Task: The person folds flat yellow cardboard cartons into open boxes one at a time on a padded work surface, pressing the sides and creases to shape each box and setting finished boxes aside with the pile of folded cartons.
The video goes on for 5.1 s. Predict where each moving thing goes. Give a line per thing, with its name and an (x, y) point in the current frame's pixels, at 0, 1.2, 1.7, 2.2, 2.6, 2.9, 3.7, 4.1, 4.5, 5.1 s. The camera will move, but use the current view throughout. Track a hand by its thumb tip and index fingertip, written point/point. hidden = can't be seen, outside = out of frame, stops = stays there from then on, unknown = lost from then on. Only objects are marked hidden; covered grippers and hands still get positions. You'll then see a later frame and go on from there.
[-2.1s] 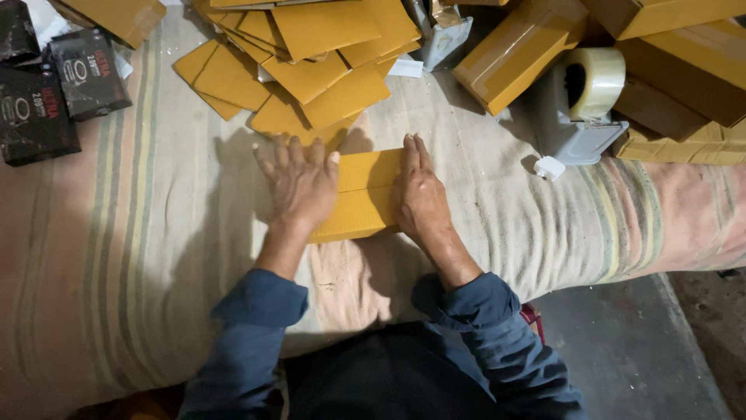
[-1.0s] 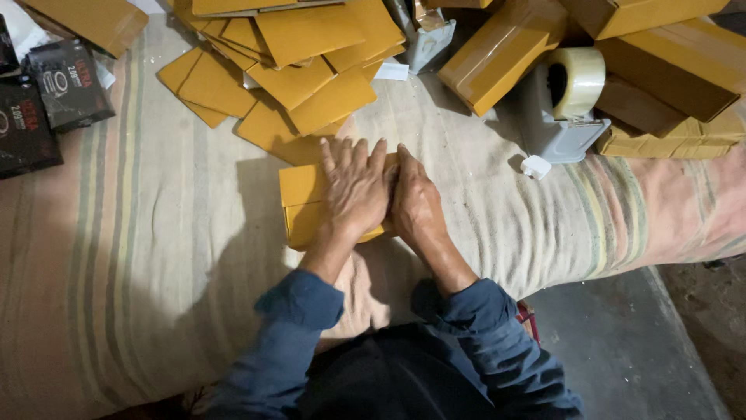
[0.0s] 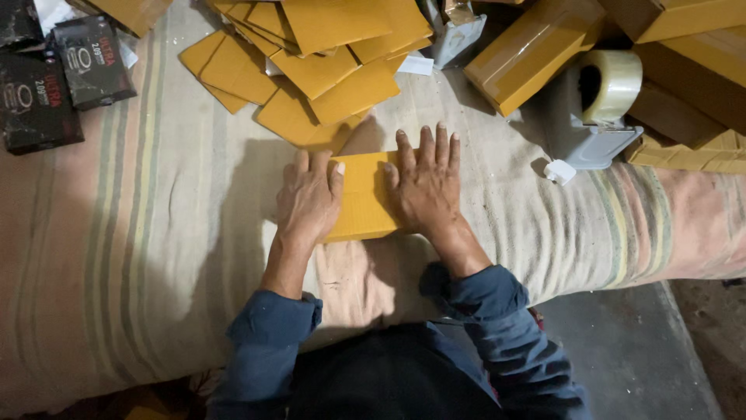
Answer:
yellow cardboard carton: (367, 196) (372, 191) (367, 191) (367, 190) (368, 219) (366, 183) (371, 187) (369, 183) (370, 186) (377, 192)
left hand: (339, 170)/(328, 156) (363, 234)/(346, 172) (326, 195)/(322, 183) (319, 185)/(317, 174) (328, 227)/(313, 182) (333, 214)/(304, 174) (341, 223)/(317, 179) (350, 221)/(339, 176) (336, 205)/(327, 172) (322, 195)/(298, 166)
right hand: (385, 166)/(401, 131) (376, 215)/(367, 162) (414, 190)/(418, 172) (418, 184)/(416, 169) (419, 221)/(429, 151) (419, 227)/(430, 139) (392, 191)/(383, 166) (395, 168)/(403, 133) (406, 183)/(410, 181) (344, 187)/(362, 186)

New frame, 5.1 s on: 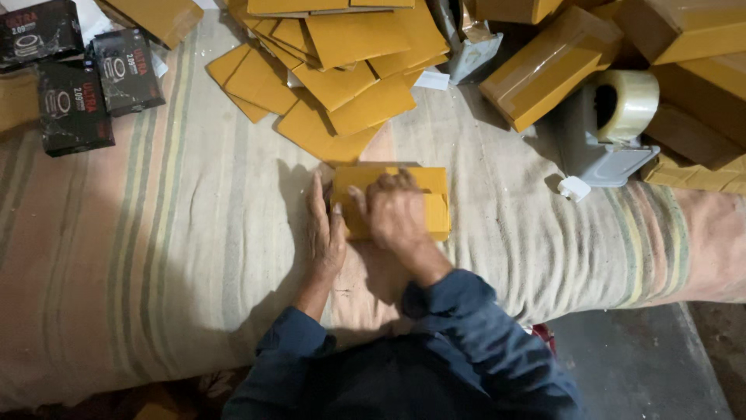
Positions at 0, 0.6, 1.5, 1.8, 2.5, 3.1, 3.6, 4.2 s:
left hand: (336, 204)/(314, 174) (359, 215)/(352, 189) (387, 178)/(377, 174) (406, 171)/(394, 168) (363, 162)/(356, 167) (378, 252)/(380, 180) (379, 247)/(372, 185) (376, 203)/(365, 171)
right hand: (357, 197)/(375, 196) (408, 194)/(427, 164) (418, 195)/(431, 165) (421, 193)/(430, 163) (400, 173)/(410, 174) (370, 246)/(391, 179) (402, 246)/(422, 176) (399, 214)/(419, 172)

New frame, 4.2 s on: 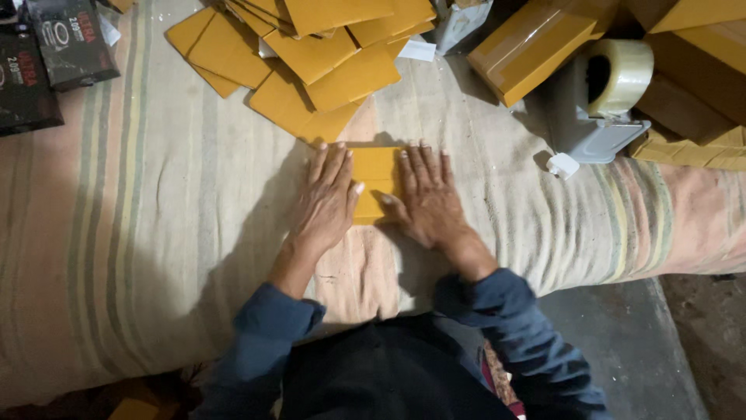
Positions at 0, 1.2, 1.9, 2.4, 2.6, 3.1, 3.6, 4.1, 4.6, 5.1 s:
left hand: (360, 183)/(347, 149) (355, 160)/(336, 144) (372, 152)/(355, 142) (338, 148)/(327, 150) (367, 154)/(355, 151) (341, 138)/(335, 142) (334, 140)/(330, 139) (326, 141)/(320, 143) (356, 181)/(349, 148) (339, 189)/(334, 165)
right hand: (384, 195)/(404, 151) (396, 150)/(413, 148) (396, 153)/(407, 150) (401, 151)/(410, 148) (401, 152)/(409, 149) (354, 156)/(363, 157) (378, 143)/(388, 148) (345, 149)/(358, 152) (345, 232)/(367, 156) (405, 198)/(423, 156)

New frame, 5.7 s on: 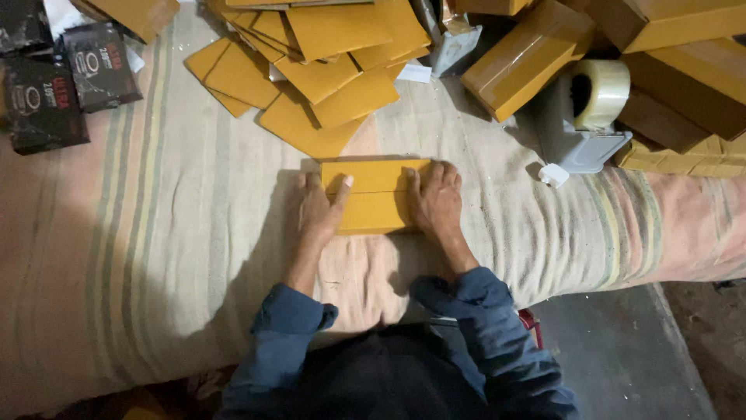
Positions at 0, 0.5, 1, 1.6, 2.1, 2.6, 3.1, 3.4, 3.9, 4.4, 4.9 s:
yellow cardboard carton: hidden outside outside outside (324, 139) (363, 202) (374, 177) (371, 180) (378, 183) (381, 178) (376, 183)
left hand: (348, 177)/(314, 163) (245, 208)/(282, 182) (295, 149)/(312, 150) (350, 10)/outside (283, 199)/(272, 185) (251, 214)/(268, 204) (322, 200)/(297, 148) (361, 210)/(325, 178) (342, 199)/(324, 178) (348, 171)/(322, 126) (327, 174)/(312, 142)
right hand: (410, 173)/(433, 155) (407, 197)/(417, 159) (311, 258)/(296, 230) (398, 247)/(407, 216) (414, 224)/(446, 178) (455, 217)/(448, 204) (447, 198)/(465, 146) (400, 215)/(441, 156) (410, 216)/(404, 146) (426, 166)/(475, 137) (408, 151)/(419, 145)

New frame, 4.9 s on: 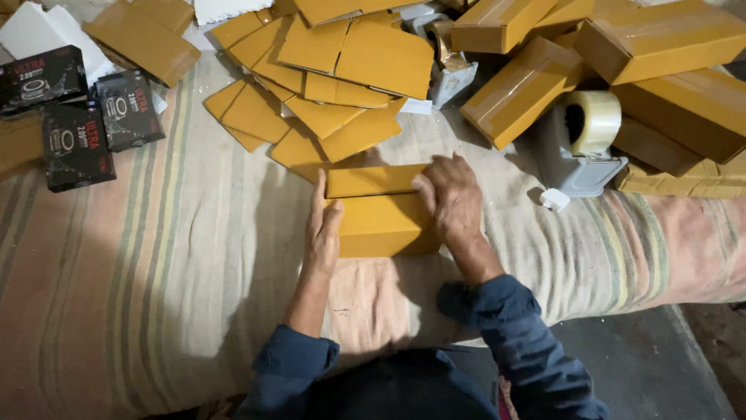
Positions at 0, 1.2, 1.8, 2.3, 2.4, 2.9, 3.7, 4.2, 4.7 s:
left hand: (335, 202)/(321, 173) (402, 183)/(391, 157) (359, 169)/(347, 173) (362, 168)/(351, 171) (359, 170)/(351, 173) (355, 170)/(349, 175) (354, 171)/(349, 167) (379, 249)/(381, 187) (377, 241)/(370, 185)
right hand: (412, 179)/(423, 173) (407, 202)/(427, 167) (371, 182)/(380, 177) (369, 176)/(376, 174) (366, 177)/(372, 174) (375, 179)/(379, 174) (348, 228)/(363, 177) (385, 240)/(394, 176) (392, 230)/(396, 178)

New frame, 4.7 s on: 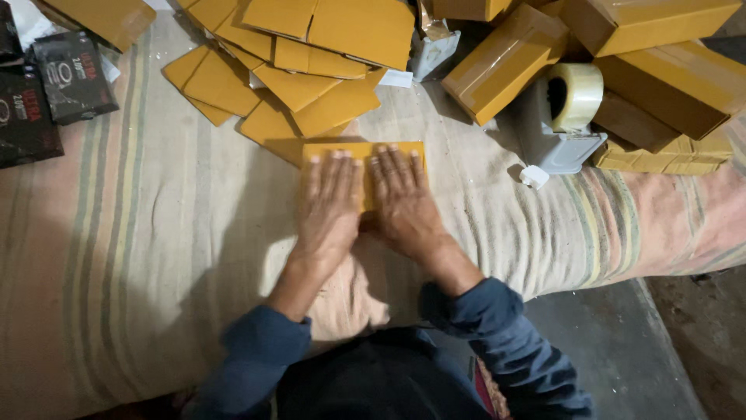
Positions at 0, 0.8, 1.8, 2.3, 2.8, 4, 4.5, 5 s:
yellow cardboard carton: (365, 184) (368, 184) (364, 183) (351, 191) (347, 186) (357, 196) stops
left hand: (356, 220)/(347, 161) (361, 210)/(334, 165) (318, 223)/(286, 165) (332, 235)/(300, 201) (345, 226)/(322, 193) (313, 201)/(311, 178) (290, 202)/(291, 179) (272, 204)/(283, 181)
right hand: (371, 208)/(375, 155) (394, 209)/(412, 161) (408, 208)/(429, 128) (403, 216)/(405, 194) (361, 198)/(349, 155) (336, 195)/(350, 160) (354, 174)/(372, 140) (289, 192)/(300, 157)

